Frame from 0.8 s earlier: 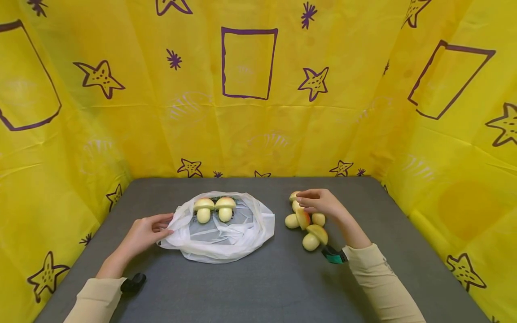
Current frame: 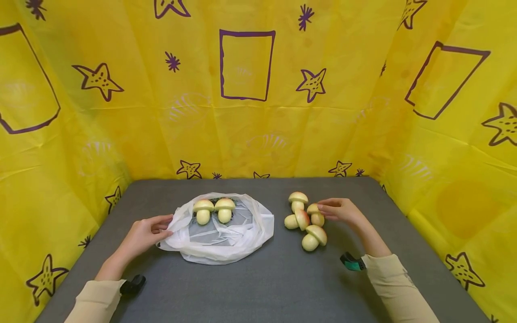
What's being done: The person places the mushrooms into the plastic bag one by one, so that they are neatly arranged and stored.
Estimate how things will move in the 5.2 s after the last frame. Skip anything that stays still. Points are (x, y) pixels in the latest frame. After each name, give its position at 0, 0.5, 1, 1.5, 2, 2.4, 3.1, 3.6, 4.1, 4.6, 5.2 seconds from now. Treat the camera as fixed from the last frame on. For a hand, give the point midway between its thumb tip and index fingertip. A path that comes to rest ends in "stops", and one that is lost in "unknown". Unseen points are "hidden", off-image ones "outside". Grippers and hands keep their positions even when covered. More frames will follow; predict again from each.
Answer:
yellow toy mushroom with reddish cap: (317, 214) (317, 214) (317, 214) (317, 214) (317, 214) (315, 213) (316, 213) (322, 213) (330, 215) stops
right hand: (317, 206) (324, 213) (325, 218) (322, 222) (319, 220) (317, 219) (317, 219) (322, 220) (330, 222) (335, 223) (335, 219)

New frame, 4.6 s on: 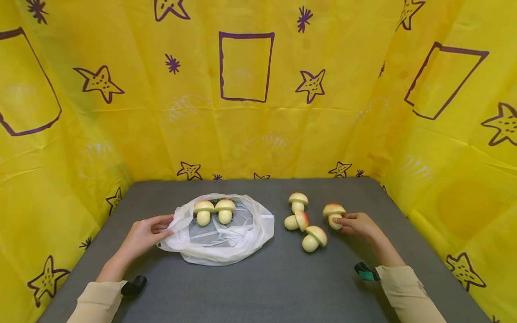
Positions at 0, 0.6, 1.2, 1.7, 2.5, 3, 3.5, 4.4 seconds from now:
yellow toy mushroom with reddish cap: (334, 215) (333, 213) (328, 211) (318, 212) (304, 207) (292, 206) (282, 205) (266, 203)
right hand: (335, 223) (334, 219) (329, 218) (319, 218) (304, 213) (293, 211) (282, 211) (264, 209)

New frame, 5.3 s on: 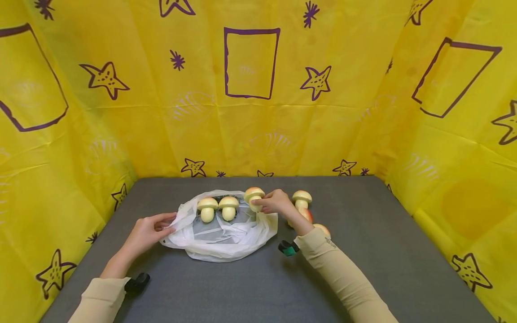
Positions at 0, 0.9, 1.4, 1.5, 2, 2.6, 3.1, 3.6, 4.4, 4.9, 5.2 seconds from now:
yellow toy mushroom with reddish cap: (254, 198) (250, 203) (250, 205) stops
right hand: (253, 204) (247, 208) (248, 210) (248, 211) (247, 212) (245, 214) (245, 216) (247, 214) (254, 208) (262, 203) (268, 201)

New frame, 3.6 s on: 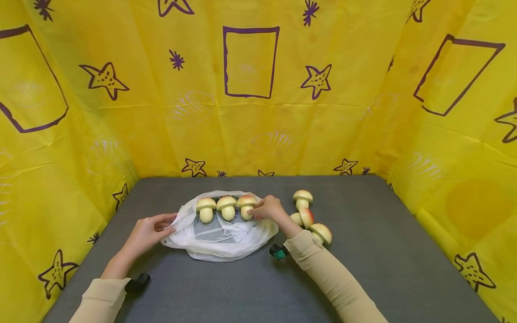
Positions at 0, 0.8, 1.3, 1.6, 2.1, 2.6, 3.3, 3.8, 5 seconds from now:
right hand: (247, 213) (254, 208) (263, 203) (268, 201) (280, 197) (294, 196) (306, 197) (314, 203) (326, 227)

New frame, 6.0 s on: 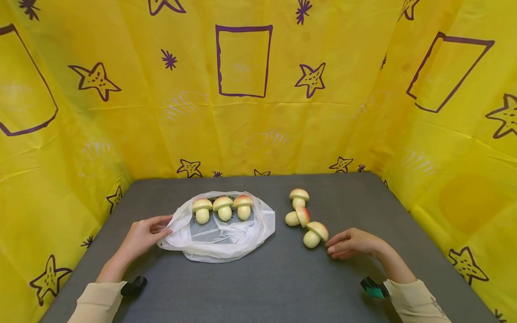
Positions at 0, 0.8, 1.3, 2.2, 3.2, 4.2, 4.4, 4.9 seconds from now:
yellow toy mushroom with reddish cap: (316, 234) (315, 234) (315, 234) (316, 231) (317, 217) (300, 210) (296, 209) (283, 207)
right hand: (328, 250) (323, 242) (318, 243) (319, 240) (318, 226) (301, 218) (297, 217) (285, 217)

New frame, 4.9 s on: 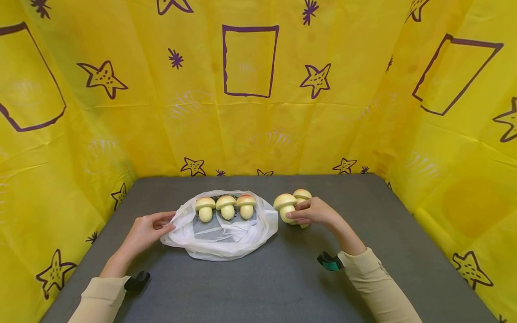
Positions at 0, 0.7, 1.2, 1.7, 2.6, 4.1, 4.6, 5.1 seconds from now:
yellow toy mushroom with reddish cap: (286, 207) (266, 207) (249, 210) (234, 212) (215, 220) (206, 228) stops
right hand: (288, 217) (266, 218) (249, 219) (233, 220) (213, 229) (206, 240) (209, 237) (219, 228)

